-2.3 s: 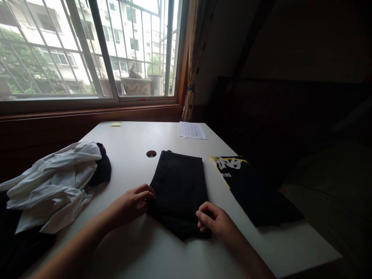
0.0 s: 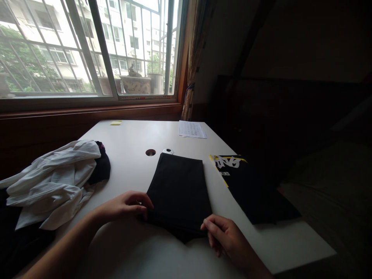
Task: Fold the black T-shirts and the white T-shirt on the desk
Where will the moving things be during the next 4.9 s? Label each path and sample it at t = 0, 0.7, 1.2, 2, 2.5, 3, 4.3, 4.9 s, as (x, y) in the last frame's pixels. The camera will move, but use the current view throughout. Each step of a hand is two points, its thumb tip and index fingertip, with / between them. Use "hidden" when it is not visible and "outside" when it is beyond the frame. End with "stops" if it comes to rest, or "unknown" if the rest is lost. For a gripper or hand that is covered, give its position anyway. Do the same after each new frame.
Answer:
plain black folded T-shirt: (179, 195) (177, 187) (175, 185) (175, 187) (175, 190) (174, 203) (174, 195) (169, 188)
left hand: (148, 210)/(152, 209) (148, 190)/(150, 191) (149, 199)/(155, 190) (144, 197)/(147, 197) (152, 201)/(161, 190) (144, 192)/(150, 180) (154, 215)/(168, 207) (137, 185)/(144, 178)
right hand: (204, 220)/(202, 231) (204, 232)/(199, 222) (198, 221)/(187, 216) (196, 233)/(188, 227) (194, 221)/(185, 214) (168, 242)/(157, 232) (189, 168)/(191, 160) (193, 169)/(197, 168)

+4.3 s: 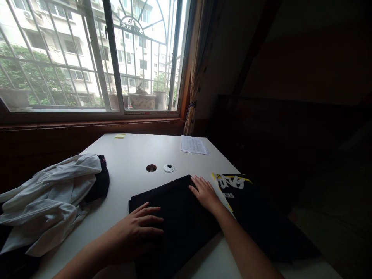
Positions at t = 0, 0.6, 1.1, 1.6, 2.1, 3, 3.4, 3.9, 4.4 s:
plain black folded T-shirt: (173, 219) (168, 210) (168, 207) (168, 209) (168, 213) (166, 233) (165, 240) (162, 243) (159, 247)
left hand: (150, 244)/(166, 235) (135, 206)/(142, 198) (133, 204)/(139, 203) (133, 203)/(139, 196) (134, 205)/(139, 189) (132, 198)/(130, 201) (133, 202)/(134, 195) (136, 209)/(135, 206) (140, 211)/(141, 205)
right hand: (191, 187)/(192, 178) (195, 188)/(199, 188) (197, 182)/(199, 186) (190, 194)/(190, 192) (200, 185)/(202, 189) (185, 205)/(186, 211) (183, 210)/(191, 219) (174, 211)/(172, 205) (176, 207)/(177, 201)

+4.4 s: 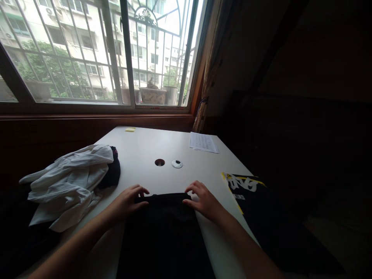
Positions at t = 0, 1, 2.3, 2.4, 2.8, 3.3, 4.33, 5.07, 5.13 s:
plain black folded T-shirt: (166, 239) (167, 237) (172, 236) (173, 235) (173, 235) (181, 230) (189, 224) (264, 222) (267, 220)
left hand: (149, 202)/(150, 197) (150, 203)/(148, 198) (150, 203)/(158, 194) (155, 215)/(165, 201) (155, 216)/(163, 195) (151, 211)/(162, 200) (150, 204)/(157, 195) (149, 202)/(155, 200) (149, 202)/(155, 199)
right hand: (184, 202)/(186, 197) (188, 193)/(190, 192) (189, 192)/(191, 187) (187, 194)/(189, 186) (186, 199)/(187, 185) (199, 185)/(204, 176) (205, 187)/(210, 171) (274, 180)/(287, 163) (274, 177)/(286, 161)

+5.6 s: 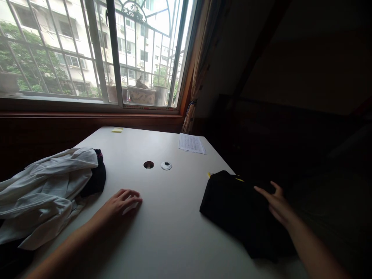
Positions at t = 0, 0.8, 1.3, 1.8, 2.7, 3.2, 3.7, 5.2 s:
plain black folded T-shirt: (244, 213) (256, 218) (259, 223) (254, 219) (249, 207) (249, 208) (250, 211) (252, 216)
right hand: (254, 186)/(271, 182) (285, 226)/(288, 211) (276, 211)/(276, 207) (250, 184)/(256, 177) (237, 230)/(238, 224) (259, 239)/(250, 235) (265, 260)/(257, 255) (223, 183)/(222, 176)

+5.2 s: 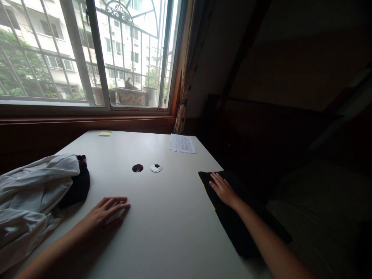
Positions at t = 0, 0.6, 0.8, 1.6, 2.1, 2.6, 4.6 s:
white T-shirt: (30, 204) (30, 204) (30, 204) (30, 204) (30, 204) (30, 204) (19, 199)
left hand: (122, 215)/(130, 205) (121, 216)/(130, 205) (121, 216)/(130, 205) (121, 215)/(130, 206) (121, 216)/(130, 206) (120, 216)/(130, 206) (49, 189)/(32, 180)
right hand: (212, 182)/(212, 175) (223, 185)/(224, 178) (232, 197)/(232, 187) (223, 210)/(223, 196) (201, 180)/(203, 173) (224, 178)/(228, 176) (152, 220)/(149, 203)

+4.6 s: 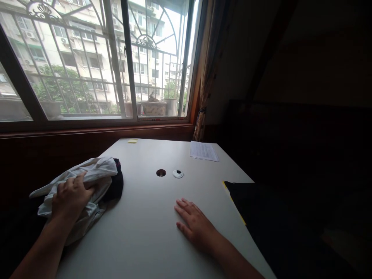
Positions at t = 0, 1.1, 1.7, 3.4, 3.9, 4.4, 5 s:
white T-shirt: (78, 190) (157, 204) (180, 204) (183, 216) (179, 222) (174, 212) (180, 209)
left hand: (97, 184)/(86, 176) (159, 235)/(171, 217) (149, 216)/(151, 206) (145, 210)/(146, 210) (152, 225)/(159, 223) (125, 184)/(124, 192) outside
right hand: (177, 224)/(174, 207) (179, 228)/(180, 218) (219, 192)/(214, 188) (223, 186)/(218, 185) (188, 223)/(183, 206) (231, 192)/(236, 189) (181, 225)/(174, 211)

